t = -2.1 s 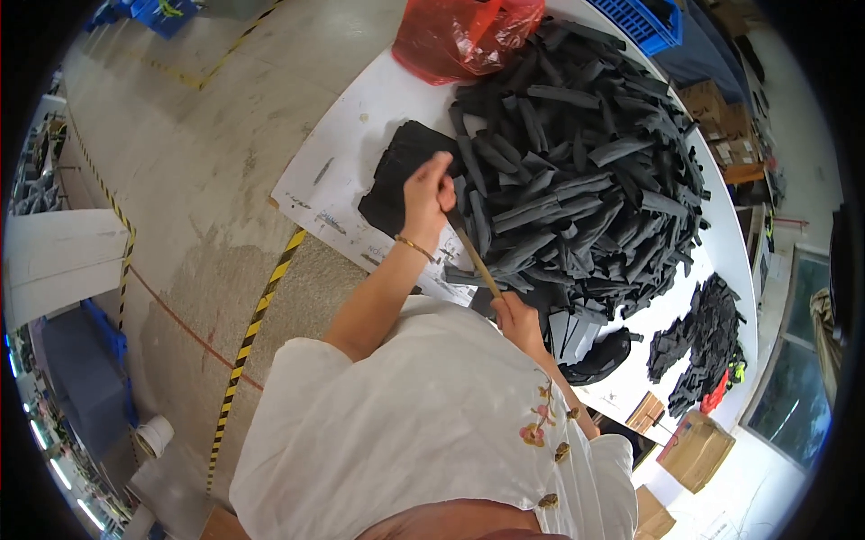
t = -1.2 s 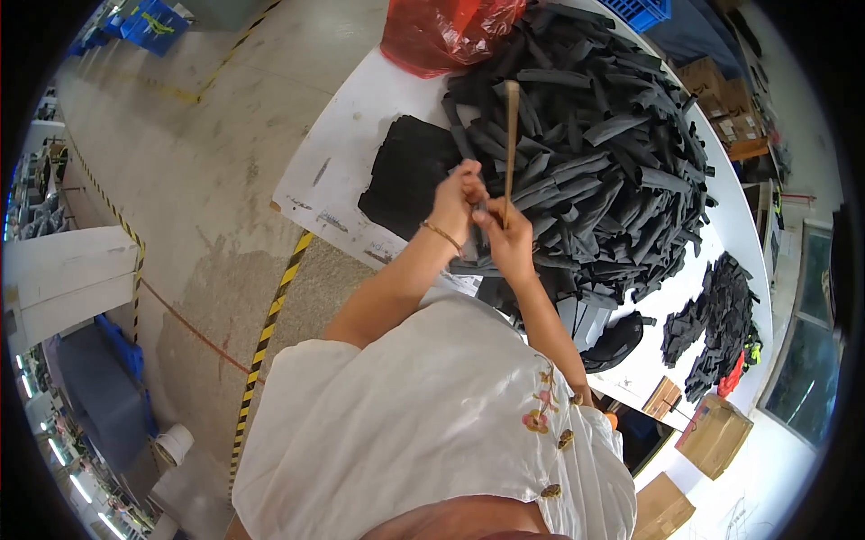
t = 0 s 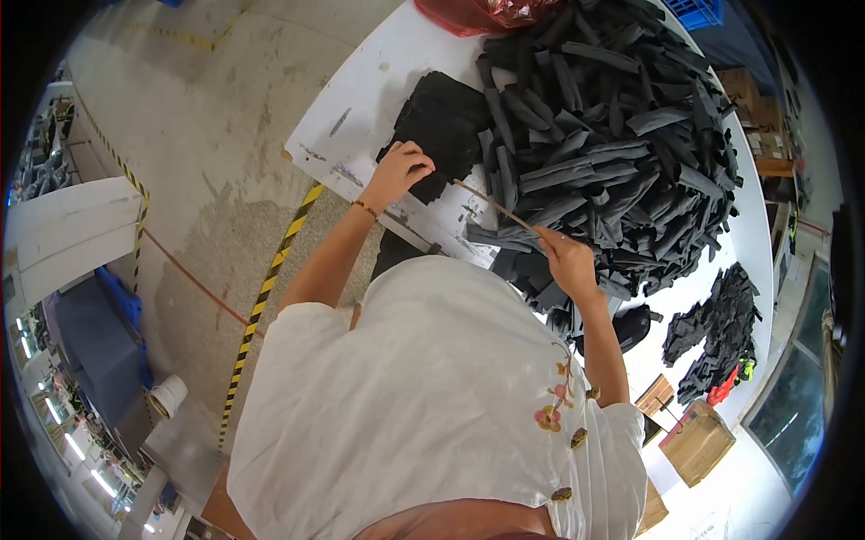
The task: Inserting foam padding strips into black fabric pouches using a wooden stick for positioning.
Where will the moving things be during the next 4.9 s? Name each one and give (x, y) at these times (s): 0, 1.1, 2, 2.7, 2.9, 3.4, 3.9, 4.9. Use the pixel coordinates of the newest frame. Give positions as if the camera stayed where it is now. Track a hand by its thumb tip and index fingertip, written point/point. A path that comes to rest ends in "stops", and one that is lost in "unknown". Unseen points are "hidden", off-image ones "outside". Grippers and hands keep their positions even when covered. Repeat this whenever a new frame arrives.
wooden stick: (497, 207) (476, 218) (568, 104) (609, 114) (530, 170) (490, 212) (488, 209) (486, 265)
black fabric pouch: (419, 182) (451, 180) (535, 177) hidden hidden hidden hidden hidden
black fabric pouch: hidden hidden (405, 176) (403, 172) (407, 174) (403, 184) (417, 187) (400, 156)
left hand: (428, 171)/(429, 169) (438, 127)/(450, 136) (535, 194)/(528, 206) (443, 175)/(446, 169) (429, 180)/(430, 176) (421, 182)/(421, 180) (434, 176)/(434, 174) (365, 89)/(374, 96)
right hand: (543, 241)/(541, 227) (500, 263)/(506, 263) (551, 159)/(552, 163) (620, 176)/(621, 170) (559, 218)/(562, 215) (532, 240)/(535, 235) (526, 236)/(528, 229) (518, 297)/(524, 298)

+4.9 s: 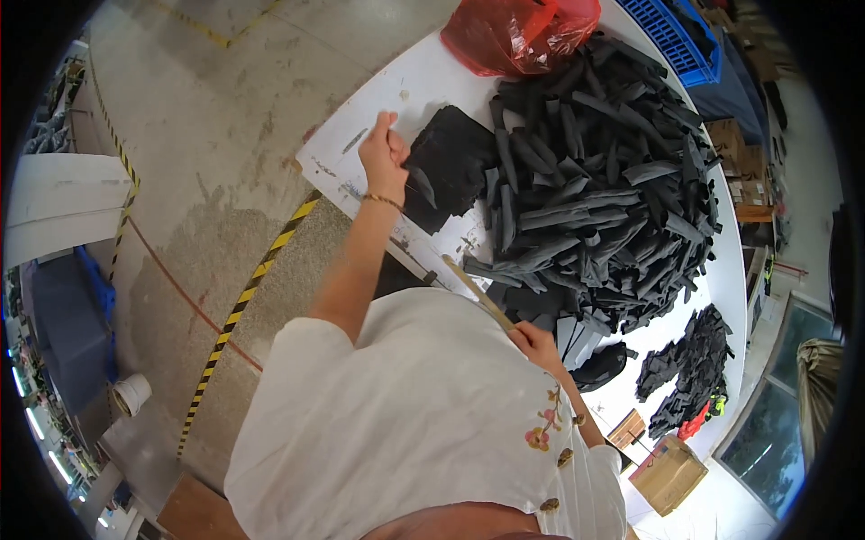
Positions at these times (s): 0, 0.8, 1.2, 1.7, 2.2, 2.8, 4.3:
wooden stick: (481, 296) (646, 145) (755, 208) (493, 248) (490, 238) (490, 240) (451, 220)
black fabric pouch: (419, 184) (572, 221) hidden hidden hidden hidden hidden
black fabric pouch: hidden (421, 205) (414, 207) (428, 212) (428, 215) (429, 215) (461, 228)
left hand: (388, 114)/(396, 122) (556, 235)/(545, 253) (437, 216)/(438, 211) (428, 212)/(424, 206) (428, 211)/(426, 205) (432, 209)/(427, 206) (449, 204)/(448, 196)
right hand: (511, 327)/(516, 328) (599, 197)/(593, 200) (720, 195)/(720, 201) (533, 274)/(534, 269) (531, 269)/(532, 260) (529, 269)/(530, 262) (489, 254)/(486, 240)

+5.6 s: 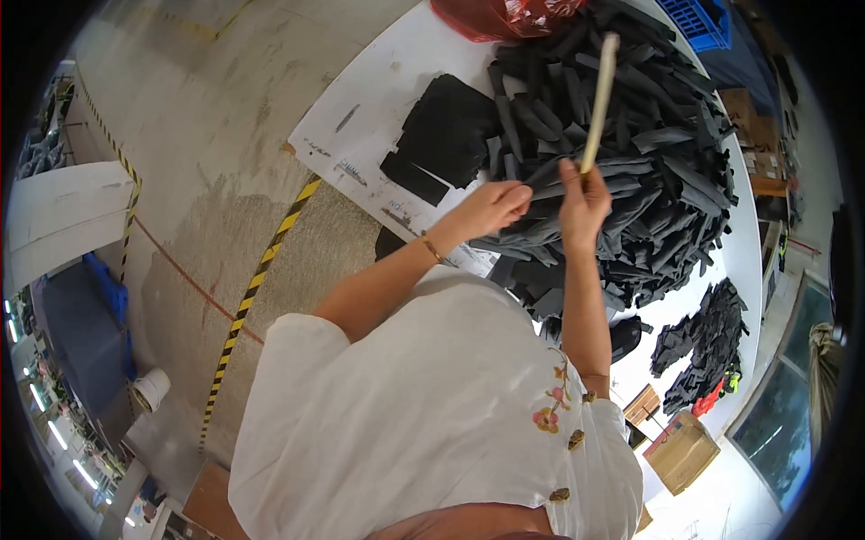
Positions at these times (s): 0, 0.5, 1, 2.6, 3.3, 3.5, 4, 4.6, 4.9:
wooden stick: (600, 105) (732, 185) (496, 224) (494, 281) (524, 255) (553, 158) (551, 128) (589, 133) (791, 187)
black fabric pouch: (414, 178) (415, 179) (422, 187) (458, 213) (481, 181) (510, 193) (500, 192) (530, 201) (722, 157)
left hand: (529, 188)/(521, 212) (430, 188)/(432, 182) (432, 189)/(431, 184) (399, 107)/(416, 112) (453, 113)/(464, 117) (479, 137)/(488, 143) (468, 152)/(477, 157) (527, 225)/(526, 238) (468, 208)/(473, 205)
right hand: (564, 164)/(564, 173) (711, 197)/(711, 197) (539, 252)/(539, 243) (525, 310)/(529, 311) (549, 303)/(554, 304) (514, 210)/(526, 196) (507, 191)/(513, 194) (545, 186)/(551, 190) (739, 176)/(741, 183)

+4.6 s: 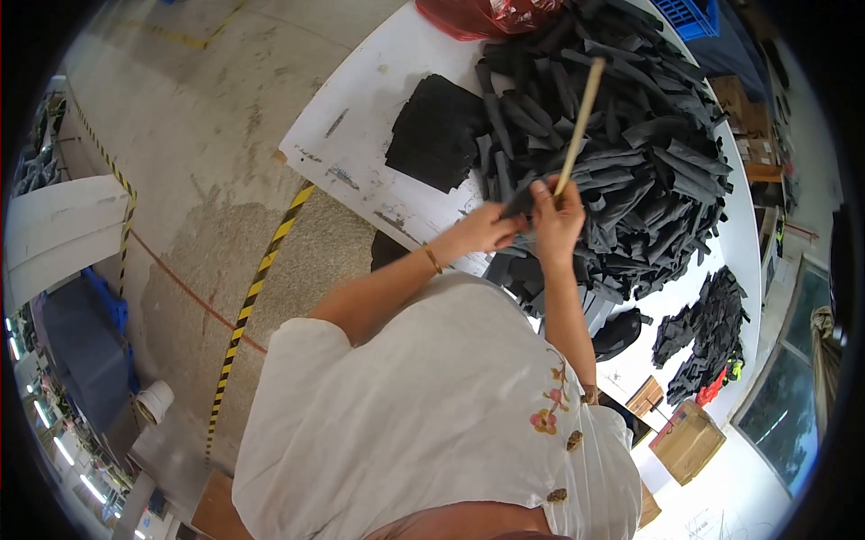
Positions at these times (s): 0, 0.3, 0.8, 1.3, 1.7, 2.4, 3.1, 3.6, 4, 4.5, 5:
wooden stick: (580, 128) (786, 174) (513, 208) (484, 205) (448, 171) (504, 271) (564, 179) (538, 126) (650, 133) (604, 151) (564, 168)
black fabric pouch: (523, 198) (715, 147) hidden hidden hidden hidden hidden hidden hidden hidden hidden
black fabric pouch: (419, 170) (419, 170) (422, 167) (462, 192) (449, 190) (404, 141) (502, 184) (509, 194) (562, 192) (662, 165) hidden
left hand: (521, 223)/(521, 236) (462, 208)/(467, 204) (428, 176)/(426, 172) (461, 193)/(459, 189) (437, 165)/(450, 163) (378, 100)/(387, 113) (497, 173)/(486, 165) (507, 185)/(510, 187) (531, 217)/(522, 238) (471, 169)/(474, 179) (439, 184)/(443, 178)
right hand: (537, 183)/(544, 187) (733, 165)/(735, 173) (556, 241)/(558, 232) (509, 221)/(509, 206) (474, 220)/(474, 215) (536, 319)/(539, 318) (551, 231)/(551, 232) (517, 178)/(518, 176) (594, 159)/(583, 161) (703, 158)/(689, 157) (582, 222)/(587, 219)

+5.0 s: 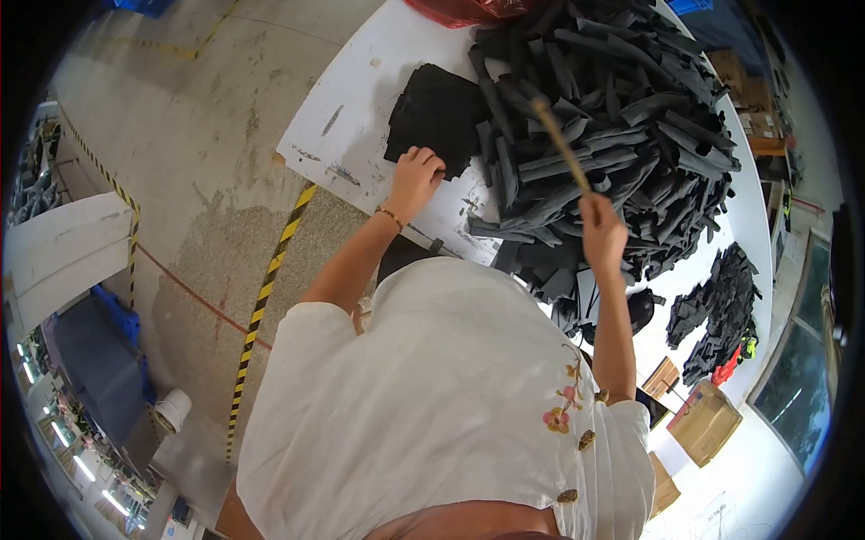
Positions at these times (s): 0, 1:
wooden stick: (564, 148) (509, 176)
black fabric pouch: (419, 159) (433, 142)
left hand: (439, 175)/(442, 168) (438, 146)/(438, 140)
right hand: (587, 203)/(591, 200) (558, 213)/(559, 204)

